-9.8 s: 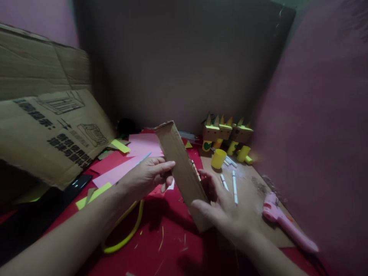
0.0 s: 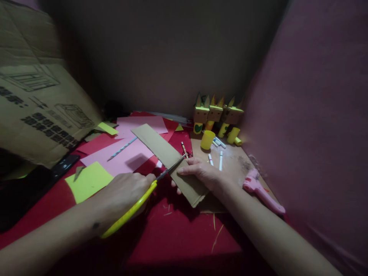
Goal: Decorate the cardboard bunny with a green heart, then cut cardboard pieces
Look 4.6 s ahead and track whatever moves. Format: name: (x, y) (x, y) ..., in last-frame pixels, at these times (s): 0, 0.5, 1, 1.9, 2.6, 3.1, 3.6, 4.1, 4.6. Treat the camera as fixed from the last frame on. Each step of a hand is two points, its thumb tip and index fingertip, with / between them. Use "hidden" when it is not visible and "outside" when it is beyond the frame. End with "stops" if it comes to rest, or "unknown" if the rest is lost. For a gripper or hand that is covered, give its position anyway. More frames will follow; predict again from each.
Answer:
long brown cardboard strip: (170, 163) (201, 177) (183, 160) (174, 143) (186, 172) (182, 181) (185, 183) stops
scissors with red and yellow handles: (151, 188) (145, 194) (145, 202) stops
left hand: (149, 190)/(147, 194) (145, 198)/(139, 203) (177, 182)/(172, 185) (144, 146)/(136, 148) (182, 162)/(179, 168) unknown
right hand: (178, 173)/(173, 172) (193, 165)/(189, 166) (187, 151)/(192, 148) (171, 165)/(177, 151) (188, 161)/(184, 155) (182, 166)/(177, 160) (181, 169)/(177, 161) (180, 172)/(175, 162) (179, 172)/(174, 159)

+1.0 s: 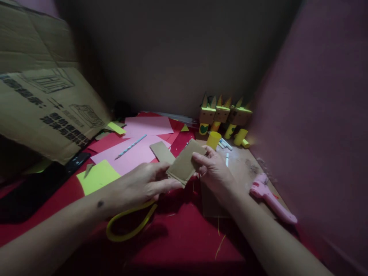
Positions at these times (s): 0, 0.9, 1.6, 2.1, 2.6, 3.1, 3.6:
long brown cardboard strip: (187, 162) (179, 144) (190, 174) (186, 183) (188, 186) stops
left hand: (180, 184)/(176, 187) (149, 147)/(142, 148) (186, 164)/(183, 170) unknown
right hand: (191, 153)/(197, 150) (175, 167)/(181, 152) (192, 163)/(188, 157) (186, 168)/(181, 161) (185, 171)/(181, 163) (184, 173)/(179, 163) (183, 174)/(178, 161)

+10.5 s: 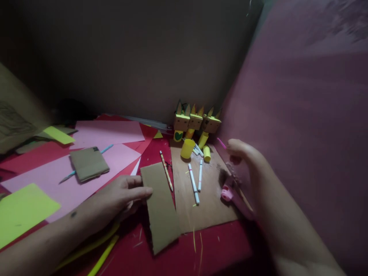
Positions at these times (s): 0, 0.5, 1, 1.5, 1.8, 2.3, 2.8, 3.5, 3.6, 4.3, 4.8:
long brown cardboard strip: (160, 206) (163, 247) stops
small pink ruler: (223, 145) (184, 191) outside outside outside outside (158, 256) (160, 260) (160, 260) (157, 260) (156, 260)
left hand: (158, 189)/(156, 198) (160, 210)/(148, 221) outside outside outside outside (124, 273)/(137, 263) outside/(146, 260) stops
right hand: (218, 148)/(221, 148) (196, 207)/(196, 203) (172, 272)/outside outside outside outside outside outside outside outside/(160, 267) outside/(160, 267)

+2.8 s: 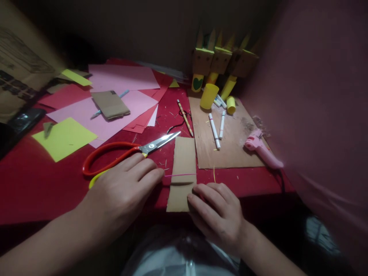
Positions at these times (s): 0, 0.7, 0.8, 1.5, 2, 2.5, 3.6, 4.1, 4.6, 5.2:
small pink ruler: (180, 176) (182, 180) (182, 180) (179, 179) (178, 180) (179, 180) (186, 179) (186, 180) (190, 179) (189, 180)
left hand: (153, 180)/(163, 178) (163, 184)/(170, 178) (163, 185)/(170, 179) (163, 185)/(170, 179) (165, 184)/(170, 179) (167, 182)/(169, 184) (173, 184)/(179, 185) (174, 183)/(177, 186) (175, 183)/(188, 179) (175, 187)/(192, 178)
right hand: (193, 207)/(189, 198) (195, 203)/(189, 200) (195, 202)/(189, 200) (190, 206)/(182, 184) (190, 206)/(182, 184) (188, 208)/(182, 184) (200, 180)/(193, 176) (200, 180)/(192, 181) (200, 180)/(192, 184) (196, 178)/(193, 184)

